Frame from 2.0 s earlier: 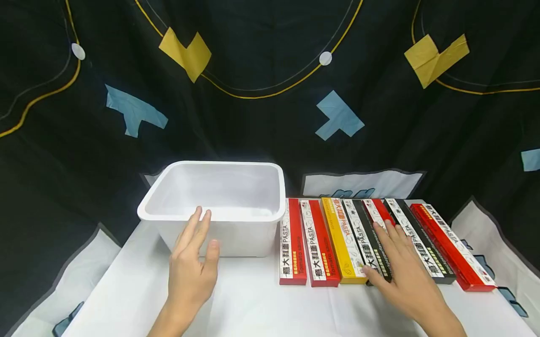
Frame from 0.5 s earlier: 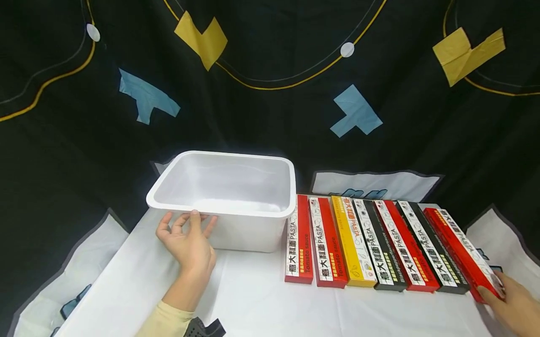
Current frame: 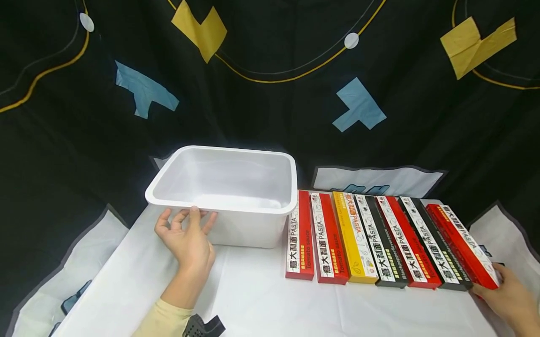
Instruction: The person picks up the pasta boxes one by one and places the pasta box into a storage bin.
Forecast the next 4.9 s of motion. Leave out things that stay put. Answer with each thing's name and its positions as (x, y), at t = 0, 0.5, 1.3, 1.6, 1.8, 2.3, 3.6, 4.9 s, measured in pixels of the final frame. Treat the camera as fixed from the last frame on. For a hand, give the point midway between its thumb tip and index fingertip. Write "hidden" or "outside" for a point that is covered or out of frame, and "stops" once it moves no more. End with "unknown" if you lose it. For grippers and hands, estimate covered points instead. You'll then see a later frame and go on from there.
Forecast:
red pasta box: (462, 244) (473, 244) (469, 223) (444, 203) (427, 192) (364, 174) (242, 177) (235, 201)
right hand: (475, 279) (488, 266) (486, 242) (465, 224) (451, 212) (394, 191) (264, 172) unknown

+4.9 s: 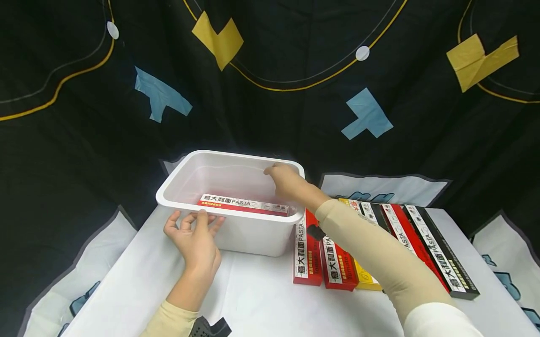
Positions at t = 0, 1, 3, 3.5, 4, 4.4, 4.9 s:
black pasta box: (439, 250) (439, 250) hidden (448, 238) (457, 236) (447, 216) (407, 194)

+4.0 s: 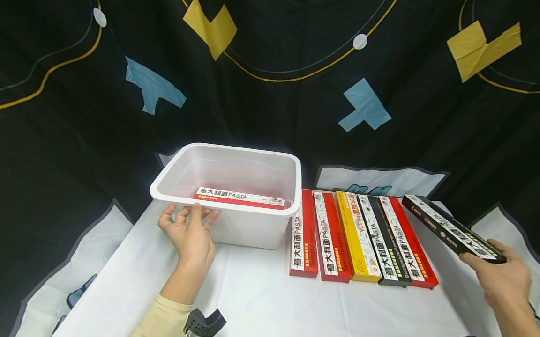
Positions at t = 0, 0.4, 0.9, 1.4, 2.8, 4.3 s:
black pasta box: (453, 229) (443, 210) (404, 188) (337, 176) (248, 195) hidden
right hand: (468, 245) (459, 228) (422, 206) (364, 189) (255, 192) (255, 182)

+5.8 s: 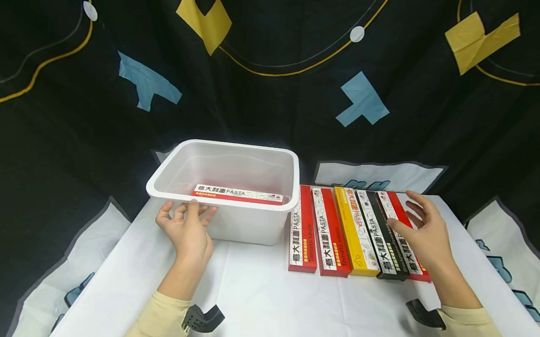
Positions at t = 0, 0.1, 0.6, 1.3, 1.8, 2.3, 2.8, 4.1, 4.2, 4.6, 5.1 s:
red pasta box: (400, 223) (400, 223) (400, 223) (406, 231) (414, 229) (431, 222) (434, 208) (306, 169) (295, 170) (261, 175) (238, 182)
right hand: (390, 202) (395, 207) (413, 247) (412, 260) (425, 249) (449, 240) (452, 225) (332, 178) (322, 178) (288, 175) (261, 175)

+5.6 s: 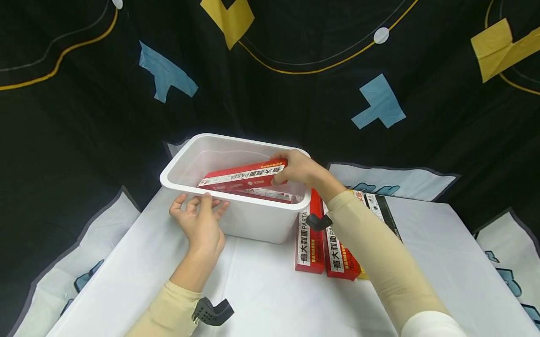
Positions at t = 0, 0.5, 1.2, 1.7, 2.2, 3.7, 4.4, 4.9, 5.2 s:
red pasta box: (244, 176) (248, 188) stops
black pasta box: (382, 213) (382, 213) (382, 213) (382, 213) (382, 213) (392, 233) (412, 230) (428, 225) (433, 213)
right hand: (265, 170) (266, 169) (303, 162) (338, 179) (368, 200) (391, 263) (420, 249) (440, 239) (444, 230)

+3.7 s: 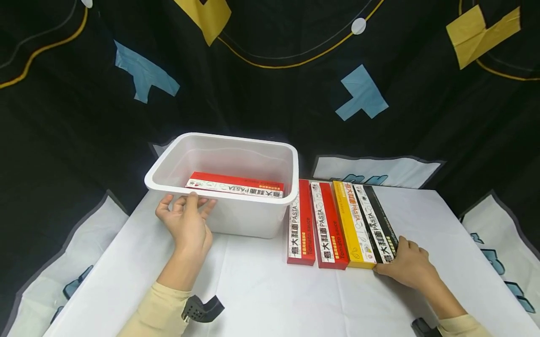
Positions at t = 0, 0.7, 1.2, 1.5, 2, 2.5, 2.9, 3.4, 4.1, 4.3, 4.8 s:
black pasta box: (377, 223) (395, 218) (410, 213) (414, 201) (386, 172) (320, 158) (271, 168) (236, 181) (229, 181) (237, 185) (237, 183)
right hand: (380, 252) (407, 237) (425, 226) (428, 217) (406, 189) (350, 169) (305, 170) (265, 176) (253, 179) stops

